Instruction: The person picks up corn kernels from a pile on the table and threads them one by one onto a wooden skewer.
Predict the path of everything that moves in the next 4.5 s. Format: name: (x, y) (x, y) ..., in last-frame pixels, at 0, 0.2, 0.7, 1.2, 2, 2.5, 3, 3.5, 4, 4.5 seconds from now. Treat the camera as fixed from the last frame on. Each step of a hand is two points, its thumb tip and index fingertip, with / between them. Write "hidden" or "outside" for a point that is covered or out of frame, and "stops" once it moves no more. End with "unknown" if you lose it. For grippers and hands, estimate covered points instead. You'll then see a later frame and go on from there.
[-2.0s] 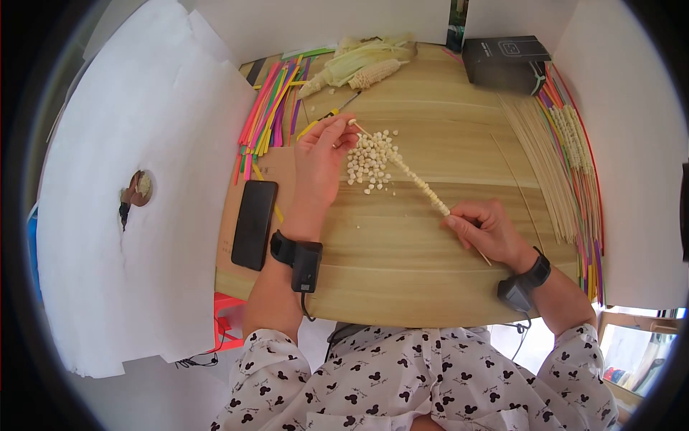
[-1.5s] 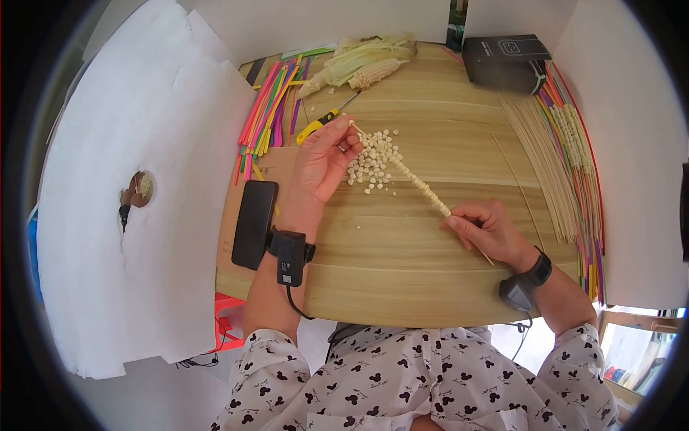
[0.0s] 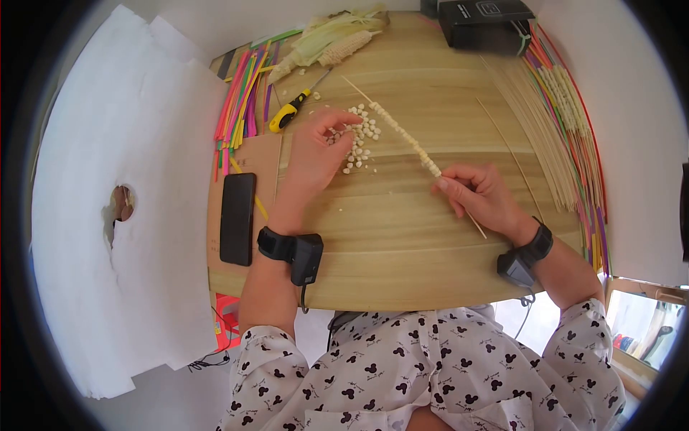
wooden skewer with threaded corn kernels: (416, 147) (417, 150) (415, 147) (416, 148) (409, 149) (403, 155) (401, 158) (402, 160) stops
left hand: (353, 134)/(357, 123) (366, 142)/(367, 131) (370, 140)/(367, 135) (346, 127)/(345, 124) (341, 121)/(336, 116) (315, 109)/(313, 96) (318, 108)/(316, 97) (319, 108)/(316, 97) (323, 108)/(322, 98) (325, 109)/(325, 96)
right hand: (441, 183)/(441, 195) (440, 183)/(442, 196) (440, 184)/(441, 197) (441, 185)/(441, 198) (440, 188)/(442, 200) (437, 193)/(441, 206) stops

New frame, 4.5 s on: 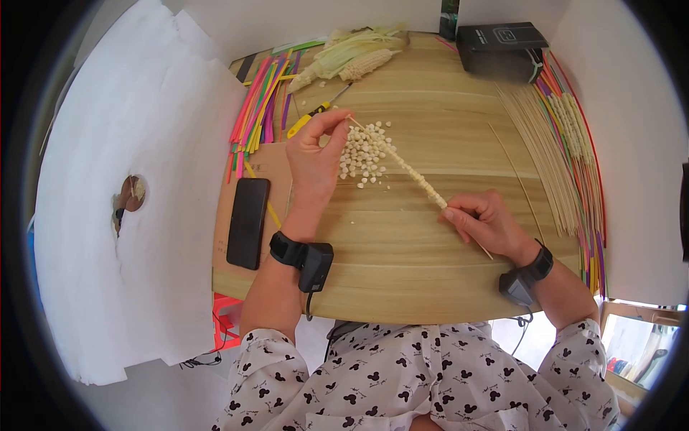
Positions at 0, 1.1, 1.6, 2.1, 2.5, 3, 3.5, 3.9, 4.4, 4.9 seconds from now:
pale corn kernel: (348, 116) (386, 133) hidden hidden hidden hidden hidden hidden hidden hidden
pale corn kernel: hidden hidden hidden hidden hidden (354, 126) (337, 120) stops
left hand: (346, 124)/(347, 111) (379, 140)/(385, 127) (369, 132)/(370, 120) (371, 163)/(369, 158) (372, 170)/(369, 167) (348, 126)/(350, 122) (327, 125)/(331, 119) stops

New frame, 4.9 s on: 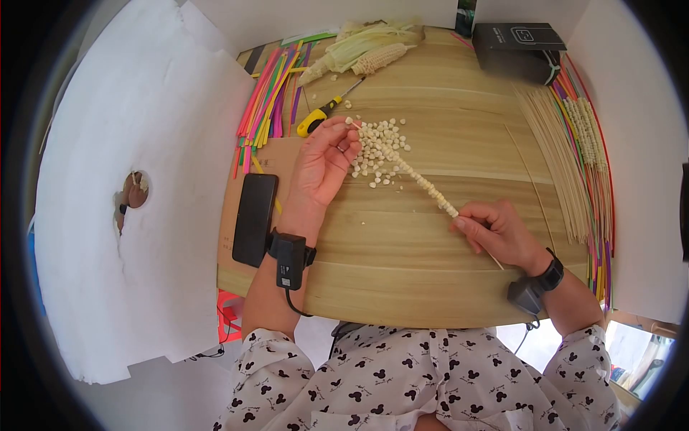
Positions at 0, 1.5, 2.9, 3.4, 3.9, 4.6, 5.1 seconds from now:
pale corn kernel: (348, 120) (348, 121) (349, 122) (352, 123) (351, 121) (357, 126) (387, 140)
left hand: (336, 125)/(342, 119) (335, 126)/(342, 118) (340, 127)/(344, 119) (348, 126)/(348, 118) (350, 128)/(348, 120) (355, 132)/(353, 126) (381, 148)/(381, 141)

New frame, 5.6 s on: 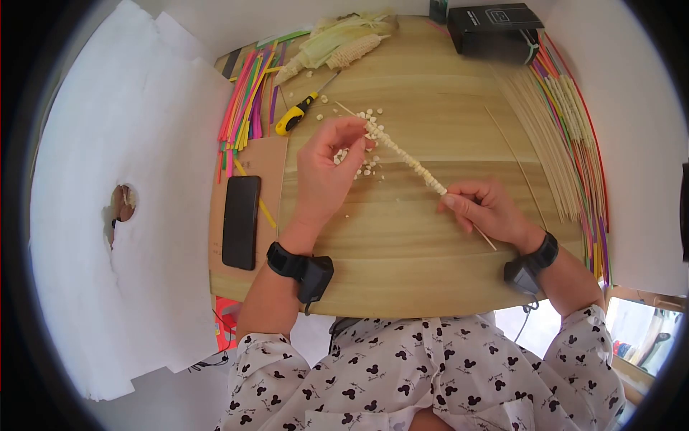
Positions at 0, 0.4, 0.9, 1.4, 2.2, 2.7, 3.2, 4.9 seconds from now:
wooden skewer with threaded corn kernels: (417, 166) (426, 162) (422, 164) (421, 167) (407, 175) stops
pale corn kernel: hidden hidden hidden (359, 158) (325, 118) stops
left hand: (364, 140)/(362, 124) (371, 162)/(367, 156) (359, 152)/(353, 149) (357, 162)/(353, 155) (323, 124)/(323, 113) (325, 125)/(324, 114) (323, 125)/(321, 115) (323, 130)/(318, 122)

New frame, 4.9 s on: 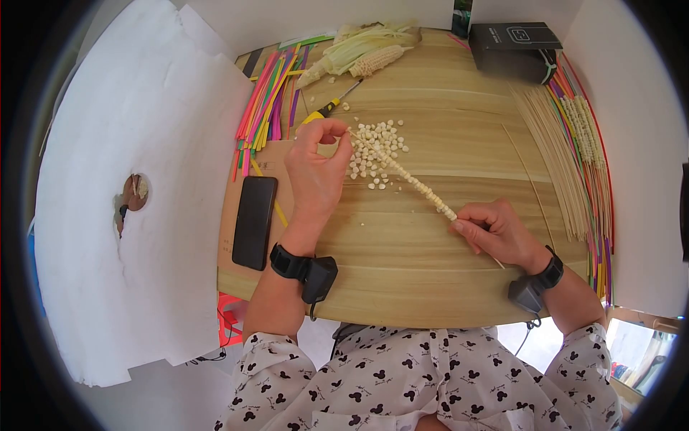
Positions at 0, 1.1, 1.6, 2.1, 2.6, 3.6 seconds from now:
wooden skewer with threaded corn kernels: (423, 189) (423, 190) (427, 189) (430, 186) (439, 181) (433, 179)
pale corn kernel: (349, 129) (355, 135) (377, 144) (386, 144) hidden hidden
left hand: (346, 138)/(342, 129) (350, 143)/(346, 136) (371, 151)/(369, 143) (377, 152)/(377, 143) (372, 163)/(373, 156) (369, 152)/(365, 147)

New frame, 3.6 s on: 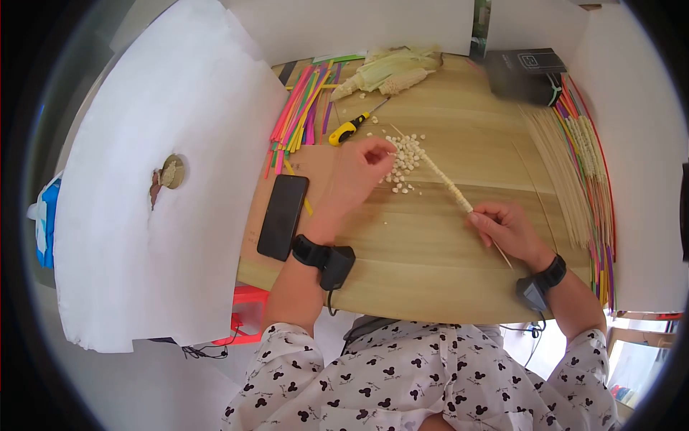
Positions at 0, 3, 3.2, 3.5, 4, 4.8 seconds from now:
pale corn kernel: hidden (378, 133) (378, 133) (380, 134) (382, 136) (405, 146)
left hand: (396, 160)/(392, 155) (371, 135)/(378, 128) (371, 136)/(380, 128) (372, 137)/(381, 129) (375, 140)/(382, 131) (402, 151)/(411, 142)

